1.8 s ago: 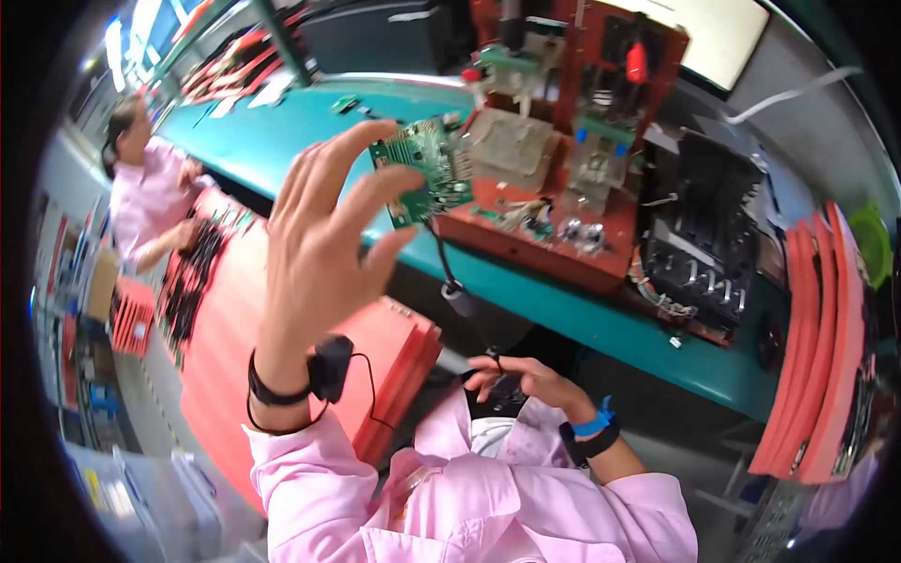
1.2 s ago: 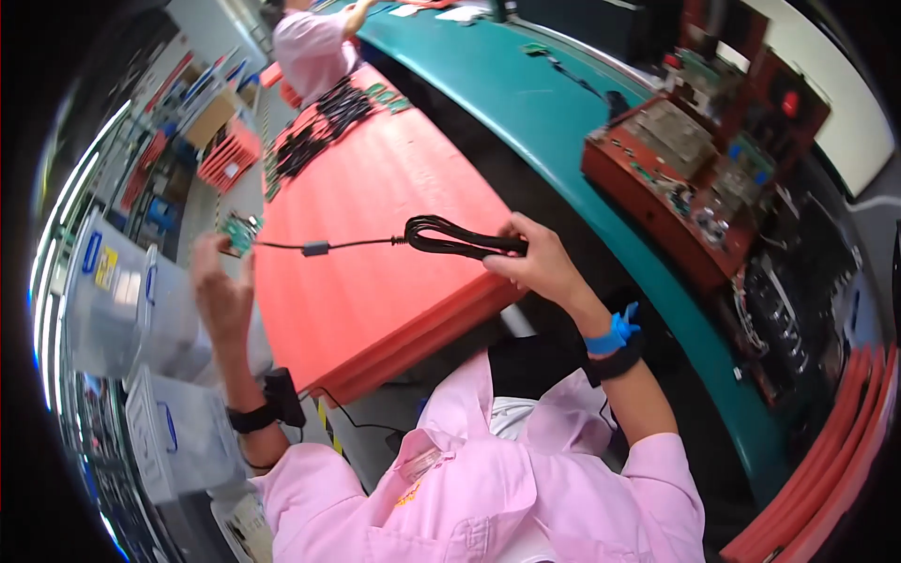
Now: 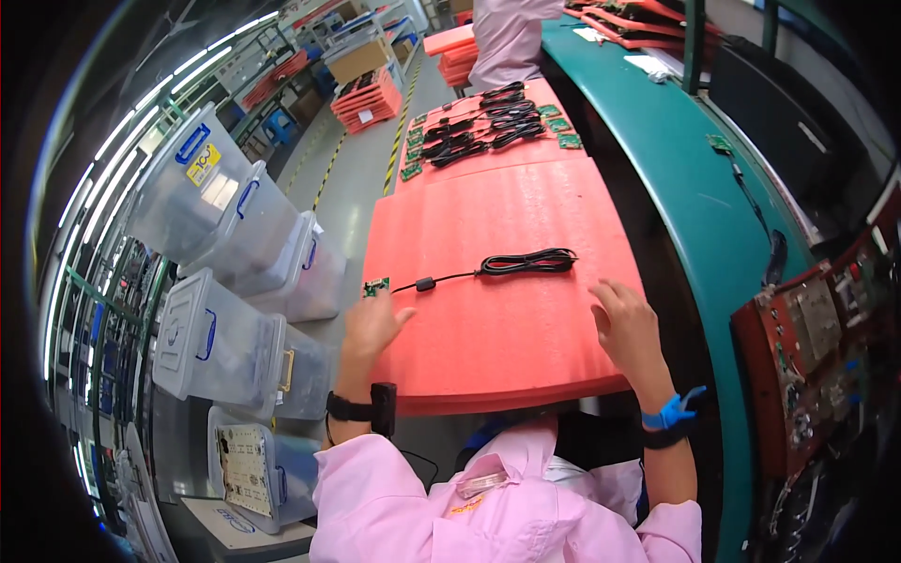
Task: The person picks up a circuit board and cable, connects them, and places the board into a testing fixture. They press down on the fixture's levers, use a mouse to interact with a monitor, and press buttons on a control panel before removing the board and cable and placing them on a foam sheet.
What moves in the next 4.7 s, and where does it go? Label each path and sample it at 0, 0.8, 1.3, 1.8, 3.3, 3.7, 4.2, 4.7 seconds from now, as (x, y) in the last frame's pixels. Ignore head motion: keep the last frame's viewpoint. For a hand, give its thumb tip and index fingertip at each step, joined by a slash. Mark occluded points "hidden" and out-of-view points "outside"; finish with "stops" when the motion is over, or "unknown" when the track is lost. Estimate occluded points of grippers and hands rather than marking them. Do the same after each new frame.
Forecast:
left hand: (411, 315)/(385, 303) (725, 524)/(726, 514) (731, 518)/(732, 507) (741, 517)/(741, 502) (747, 502)/(745, 486) (743, 508)/(740, 493) stops

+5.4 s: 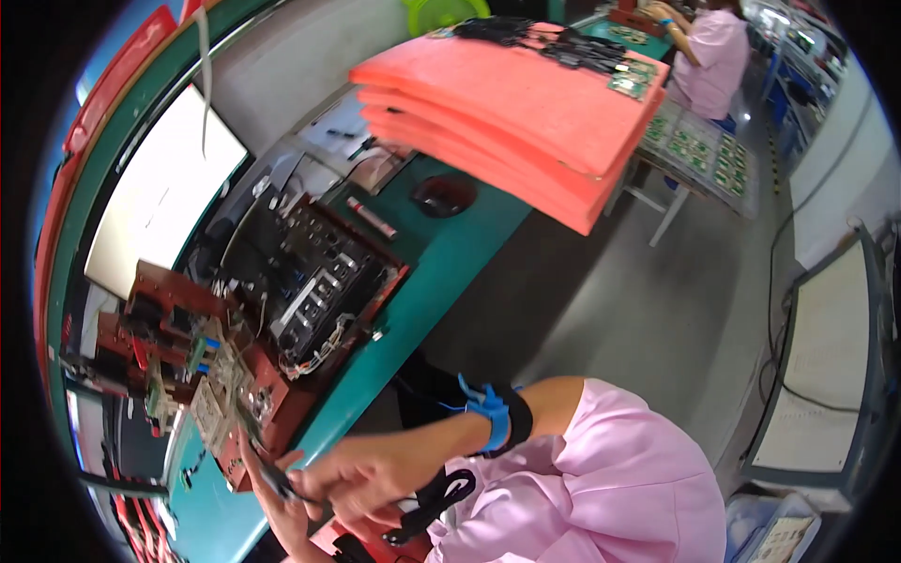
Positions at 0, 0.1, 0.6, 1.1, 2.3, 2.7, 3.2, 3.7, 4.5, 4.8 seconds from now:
green circuit board with coiled black cable: (331, 504) (331, 537) (320, 513) (275, 467) (308, 457) (321, 449) (305, 477) (305, 496) (302, 492) (307, 488)
toggle clamp lever with red handle: hidden hidden (79, 369) (79, 369) (75, 339) (69, 341) (103, 393) stops
left hand: (288, 472)/(241, 434) (302, 492)/(260, 459) (269, 505)/(233, 469) (225, 425)/(211, 393) unknown
right hand: (340, 519)/(325, 519) (374, 548)/(345, 554) (393, 519)/(364, 529) (310, 476)/(297, 477) (361, 488)/(345, 482) (382, 483)/(359, 468) (350, 503)/(342, 493) (330, 505)/(311, 505) (335, 500)/(322, 497) (329, 501)/(324, 497)

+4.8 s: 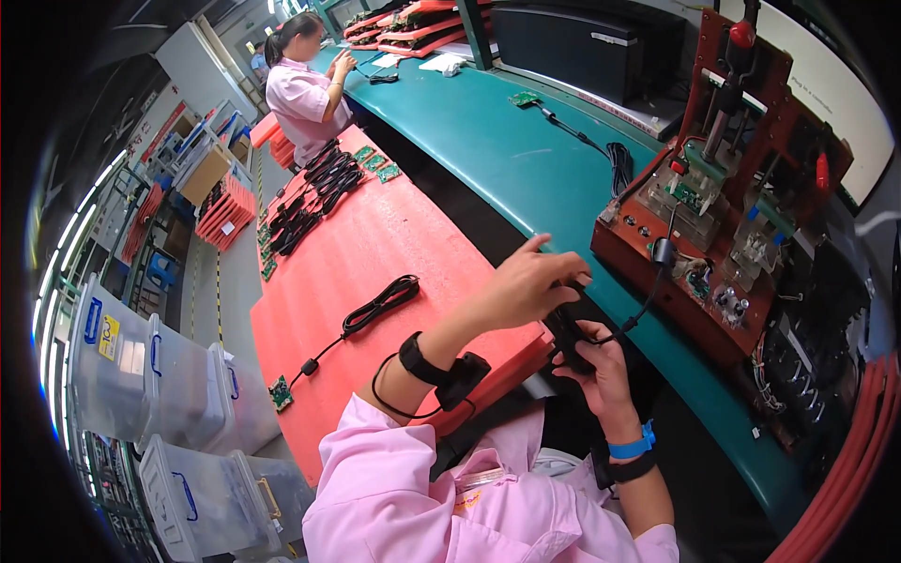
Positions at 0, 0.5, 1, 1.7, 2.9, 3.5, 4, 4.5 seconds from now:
left hand: (574, 300)/(581, 280) (570, 258)/(564, 244) (576, 242)/(570, 229) (581, 257)/(577, 240) (594, 242)/(579, 229) (648, 228)/(639, 217) (631, 223)/(637, 216) (626, 236)/(630, 224)
right hand: (581, 341)/(577, 325) (572, 331)/(563, 315) (580, 342)/(575, 320) (564, 346)/(561, 307) (587, 329)/(577, 314) (653, 384)/(657, 367) (679, 277)/(680, 268) (661, 272)/(665, 265)

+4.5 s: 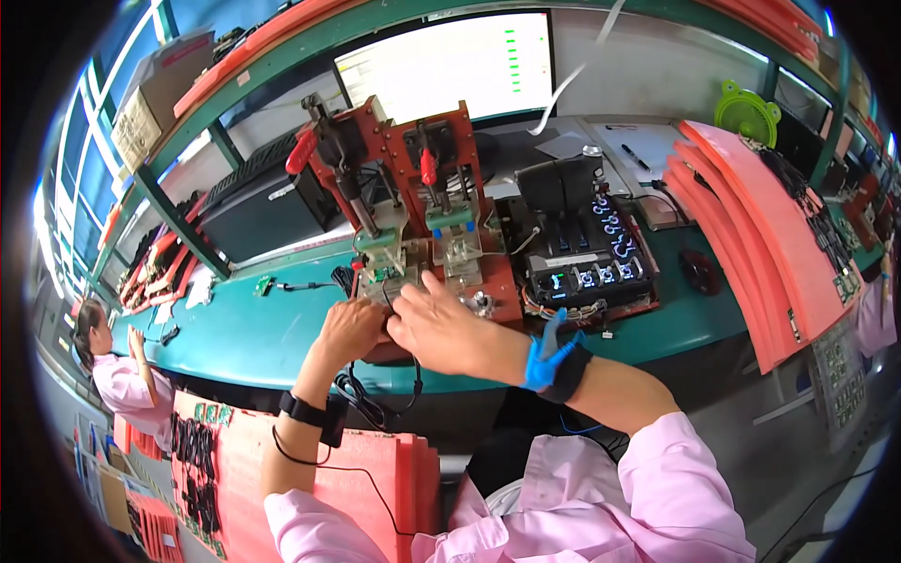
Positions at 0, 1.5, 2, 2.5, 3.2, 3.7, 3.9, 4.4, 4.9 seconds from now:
left hand: (383, 330)/(378, 321) (359, 326)/(361, 325) (361, 332)/(357, 331) (375, 342)/(369, 320) (390, 356)/(379, 321) (397, 334)/(403, 304) (369, 340)/(382, 314) (388, 349)/(402, 322) (425, 312)/(417, 314)
right hand: (410, 337)/(409, 329) (488, 386)/(492, 385) (488, 385)/(491, 384) (490, 382)/(494, 381) (492, 385)/(494, 382) (412, 404)/(396, 369) (409, 380)/(396, 337) (442, 370)/(423, 327) (497, 376)/(493, 373)

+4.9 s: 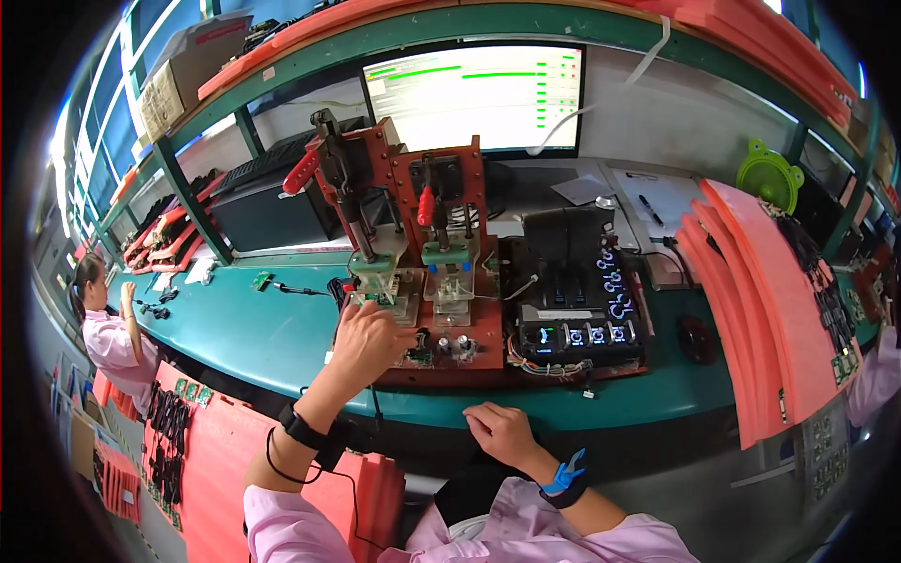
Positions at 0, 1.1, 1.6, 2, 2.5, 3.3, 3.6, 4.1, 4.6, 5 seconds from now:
left hand: (410, 346)/(402, 345) (386, 351)/(384, 322) (381, 356)/(388, 328) (402, 373)/(399, 332) (431, 384)/(421, 327) (461, 383)/(452, 325) (475, 396)/(462, 328) (465, 405)/(461, 344) (502, 410)/(481, 418) (506, 407)/(481, 420)
right hand: (472, 418)/(468, 415) (448, 411)/(453, 410) (415, 387)/(412, 359) (442, 393)/(439, 356) (450, 407)/(441, 376) (485, 422)/(485, 417) (481, 426)/(481, 421) (480, 431)/(480, 426) (514, 384)/(520, 385) (470, 345)/(470, 339)

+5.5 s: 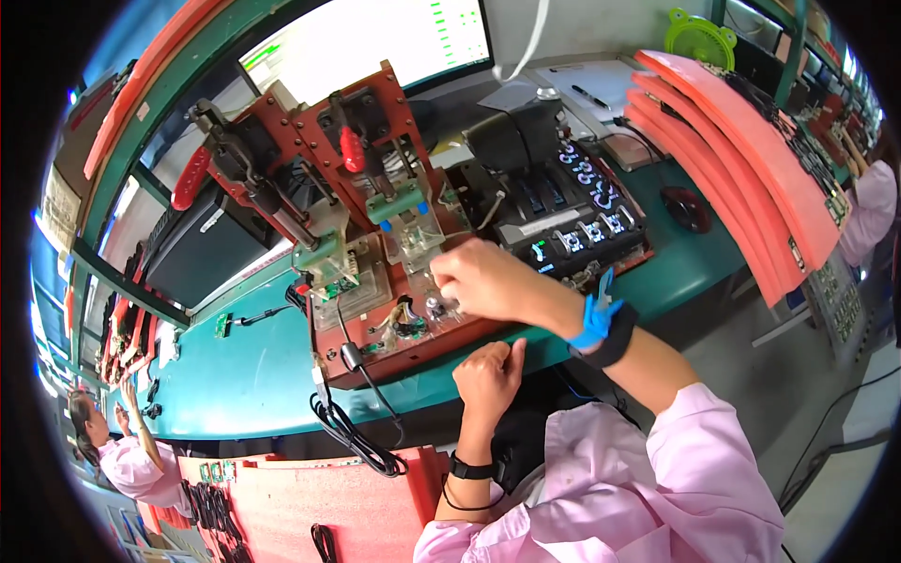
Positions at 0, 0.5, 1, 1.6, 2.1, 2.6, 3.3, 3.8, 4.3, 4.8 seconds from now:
right hand: (446, 285)/(448, 280) (536, 238)/(545, 228) (540, 263)/(542, 253) (598, 248)/(602, 237) (604, 236)/(610, 226) (611, 188)/(615, 180) (601, 198)/(609, 195) (602, 182)/(615, 180) (588, 180)/(583, 170) (576, 165)/(571, 160)

